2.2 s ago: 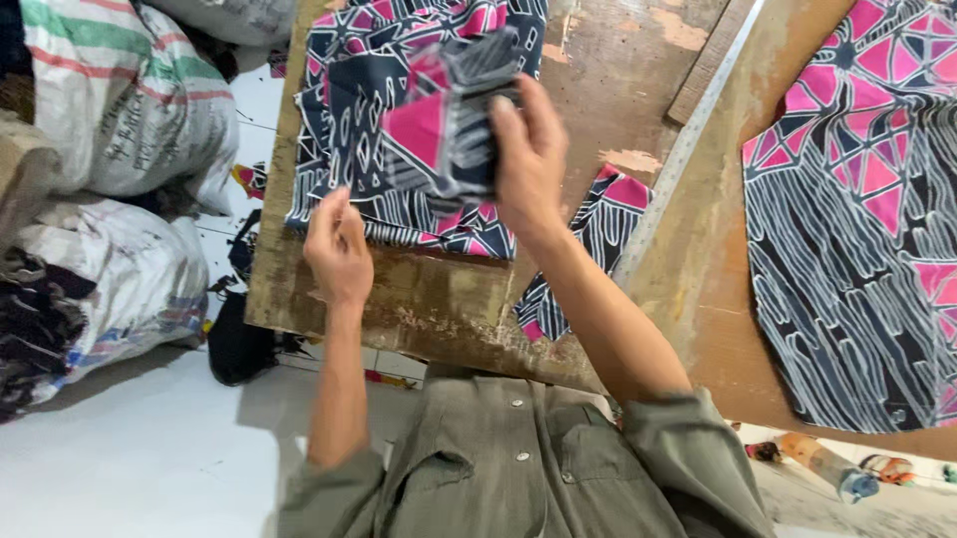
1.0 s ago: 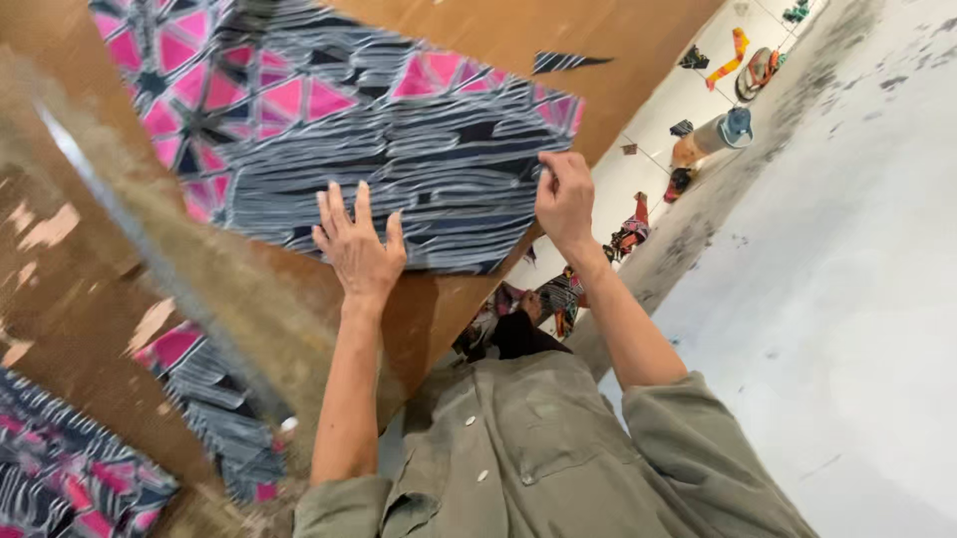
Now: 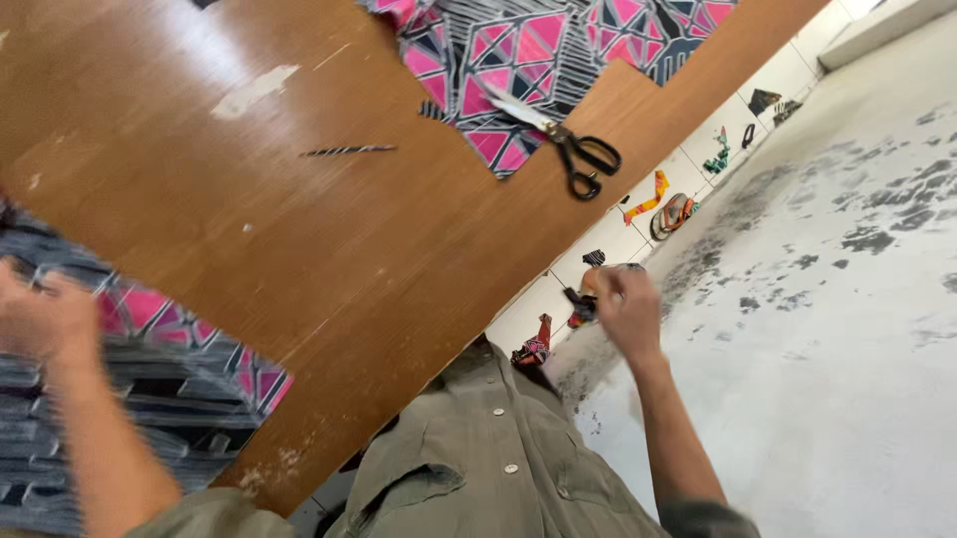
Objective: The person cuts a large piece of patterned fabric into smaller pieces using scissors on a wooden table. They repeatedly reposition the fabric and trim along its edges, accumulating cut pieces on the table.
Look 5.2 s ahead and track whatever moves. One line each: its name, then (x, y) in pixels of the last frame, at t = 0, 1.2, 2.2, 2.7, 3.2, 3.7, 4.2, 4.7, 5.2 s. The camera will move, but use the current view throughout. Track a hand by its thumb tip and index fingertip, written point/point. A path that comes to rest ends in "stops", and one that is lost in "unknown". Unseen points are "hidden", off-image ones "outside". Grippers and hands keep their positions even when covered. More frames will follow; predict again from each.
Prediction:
black-handled scissors: (559, 138) (672, 144) (601, 192) (600, 191) (591, 214) (578, 197) (556, 165) (529, 134) (498, 105)
sleeve-shaped patterned fabric panel: (135, 381) (221, 356) stops
left hand: (67, 277)/(34, 252) (510, 186)/(500, 173) (515, 199)/(500, 186) (509, 205)/(505, 196) (520, 210)/(512, 203) (501, 211)/(476, 194) (502, 208)/(478, 190) (509, 200)/(481, 183) (511, 200)/(482, 184)
right hand: (598, 282)/(603, 276) (705, 189)/(692, 185) (634, 235)/(637, 236) (633, 240)/(639, 243) (617, 269)/(628, 270) (604, 251)/(615, 256) (584, 218)/(600, 222) (555, 187)/(569, 195) (521, 159)/(537, 170)

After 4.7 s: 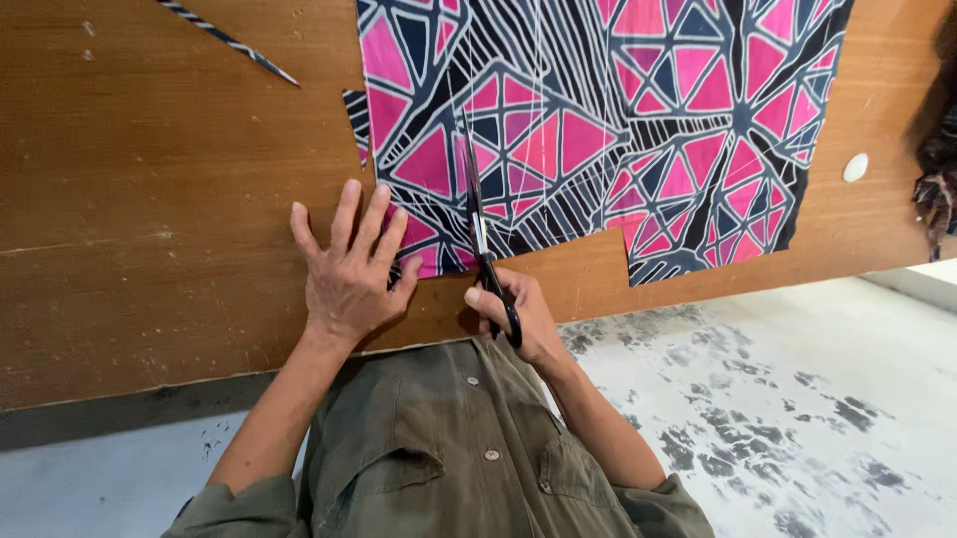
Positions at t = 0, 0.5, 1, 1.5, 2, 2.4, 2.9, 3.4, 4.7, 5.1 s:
black-handled scissors: (480, 236) (470, 184) (460, 106) (457, 24) outside outside outside outside (542, 174) (535, 172)
left hand: (418, 256)/(402, 214) (420, 258)/(404, 215) (419, 262)/(402, 221) (421, 268)/(403, 225) (419, 270)/(401, 227) (420, 273)/(402, 232) (422, 276)/(403, 234) (421, 268)/(403, 228) (429, 236)/(407, 223) (428, 234)/(408, 221)
right hand: (468, 292)/(478, 303) (457, 240)/(466, 259) (446, 171)/(457, 194) (437, 94)/(450, 126) (424, 8)/(439, 53) outside outside outside (595, 214)/(612, 201) (586, 207)/(611, 197)

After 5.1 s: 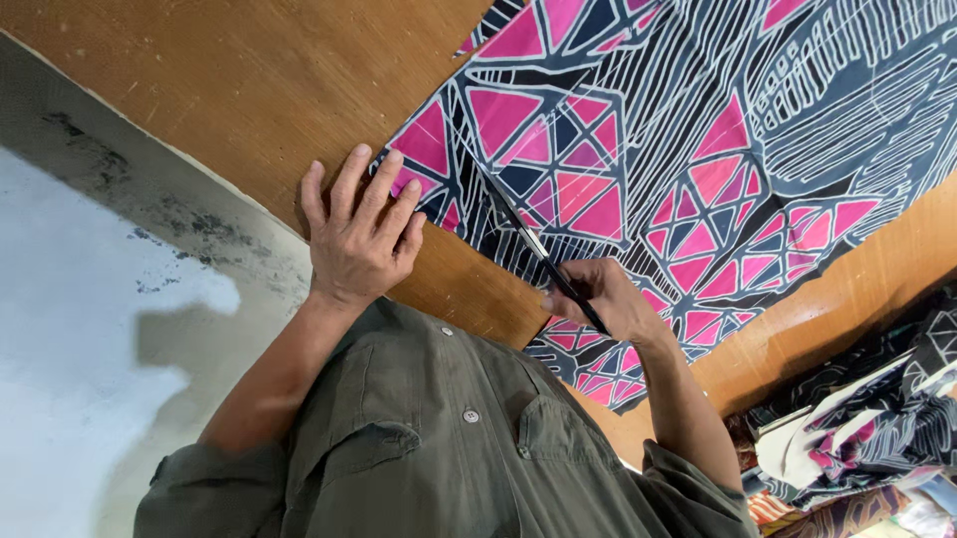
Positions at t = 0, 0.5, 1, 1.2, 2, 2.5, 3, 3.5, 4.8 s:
black-handled scissors: (535, 245) (520, 220) (464, 187) (658, 175) (729, 152) (788, 100) outside outside outside
small square patterned fabric offcut: hidden hidden (407, 165) (194, 124) (181, 166) stops
left hand: (422, 212)/(417, 186) (424, 211)/(419, 187) (396, 214)/(387, 191) (299, 171)/(290, 137) (617, 48)/outside outside outside outside outside
right hand: (548, 303)/(567, 311) (529, 280)/(553, 289) (481, 254)/(507, 250) (610, 239)/(642, 226) (695, 199)/(683, 207) (773, 167)/(744, 184) (837, 72)/(817, 92) (883, 29)/(872, 36) outside

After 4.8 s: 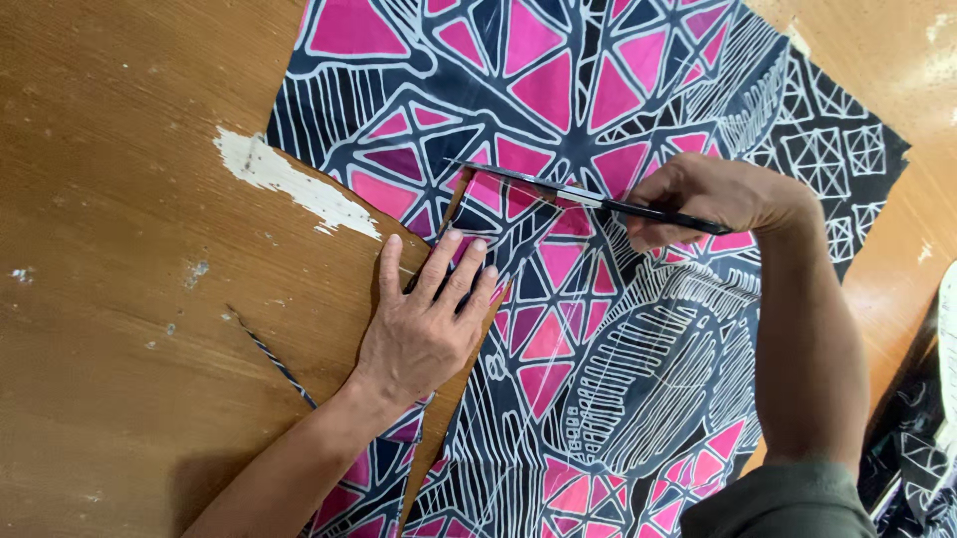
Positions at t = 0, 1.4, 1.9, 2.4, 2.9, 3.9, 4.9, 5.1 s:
black-handled scissors: (583, 197) (628, 406) outside outside outside outside outside outside
short wide patterned fabric strip: hidden (145, 292) (7, 212) (3, 275) stops
left hand: (485, 310)/(491, 275) outside outside outside outside outside outside/(405, 515) outside/(411, 503)
right hand: (641, 243)/(630, 234) (595, 437)/(611, 429) outside outside outside outside outside outside

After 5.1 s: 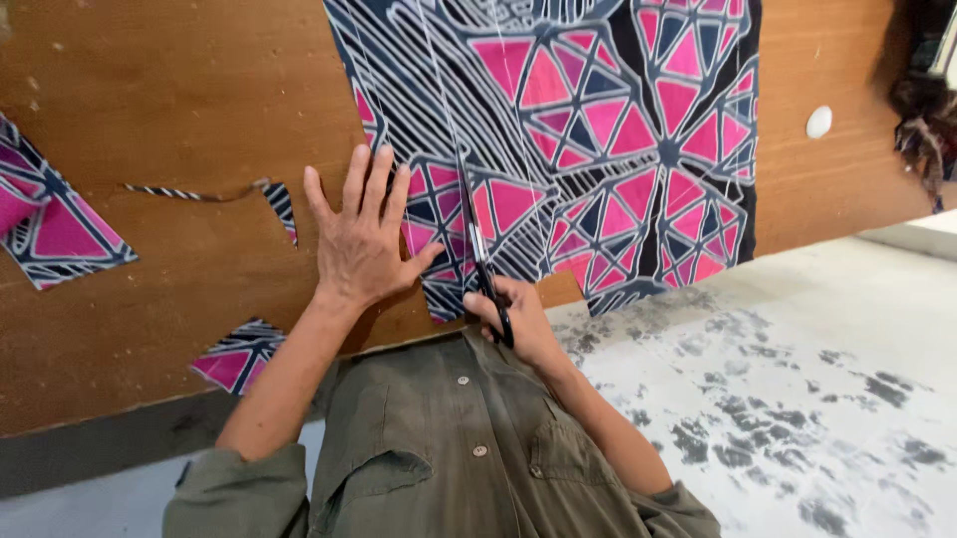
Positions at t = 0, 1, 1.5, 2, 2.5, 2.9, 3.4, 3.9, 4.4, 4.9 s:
black-handled scissors: (478, 244) (476, 221) (470, 189) (465, 183) (466, 181) (468, 180) (465, 172) (452, 111) (431, 44) outside
left hand: (437, 247)/(401, 171) (435, 199)/(377, 99) (431, 199)/(378, 99) (425, 166)/(372, 75) (429, 169)/(374, 78) stops
right hand: (471, 297)/(477, 310) (471, 280)/(475, 289) (468, 249)/(476, 263) (460, 242)/(468, 256) (460, 239)/(471, 253) (463, 235)/(472, 248) (462, 228)/(471, 243) (447, 177)/(463, 195) (426, 110)/(448, 135) (414, 37)/(435, 67)

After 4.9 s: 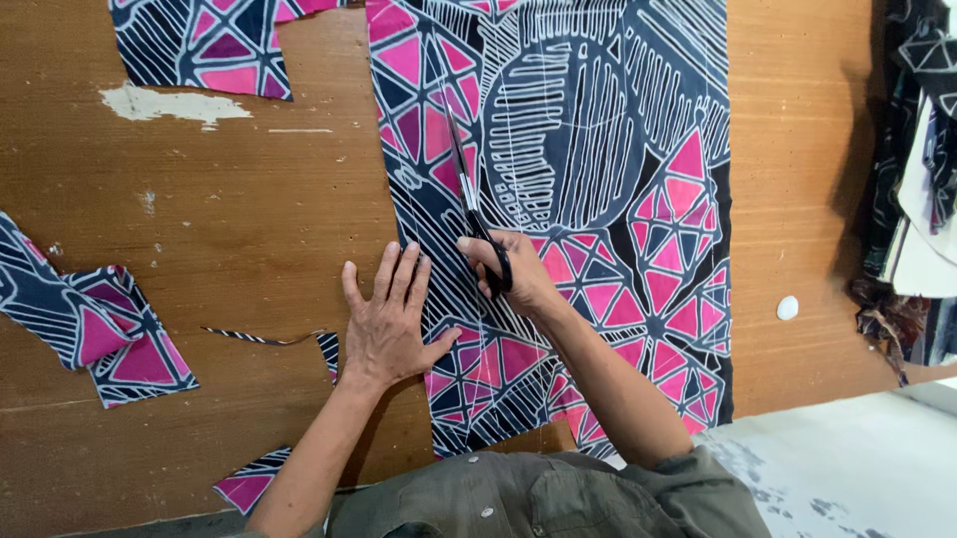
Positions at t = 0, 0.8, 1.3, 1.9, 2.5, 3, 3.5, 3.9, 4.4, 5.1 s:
black-handled scissors: (470, 194) (453, 95) (466, 36) outside outside (502, 100) (475, 203) (460, 231) (530, 224) (390, 325)
small square patterned fabric offcut: (251, 481) (251, 481) (251, 481) (251, 481) (257, 465) (261, 451) hidden hidden hidden hidden
long tapered patterned fabric strip: hidden hidden hidden hidden hidden (420, 290) (420, 290) (420, 290) (346, 301) (271, 383)
left hand: (459, 334)/(424, 259) (457, 330)/(422, 256) (454, 324)/(417, 250) (452, 322)/(411, 246) (445, 321)/(411, 242) (248, 403)/(179, 388) (408, 428)/(393, 390) (323, 397)/(291, 349) (327, 451)/(303, 421) (223, 409)/(154, 399)
right hand: (461, 242)/(474, 261) (458, 141)/(471, 168) (495, 72)/(526, 90) outside (487, 26)/(510, 22) (513, 173)/(543, 153) (473, 269)/(494, 255) (462, 296)/(480, 280) (513, 289)/(532, 264) (431, 369)/(435, 334)

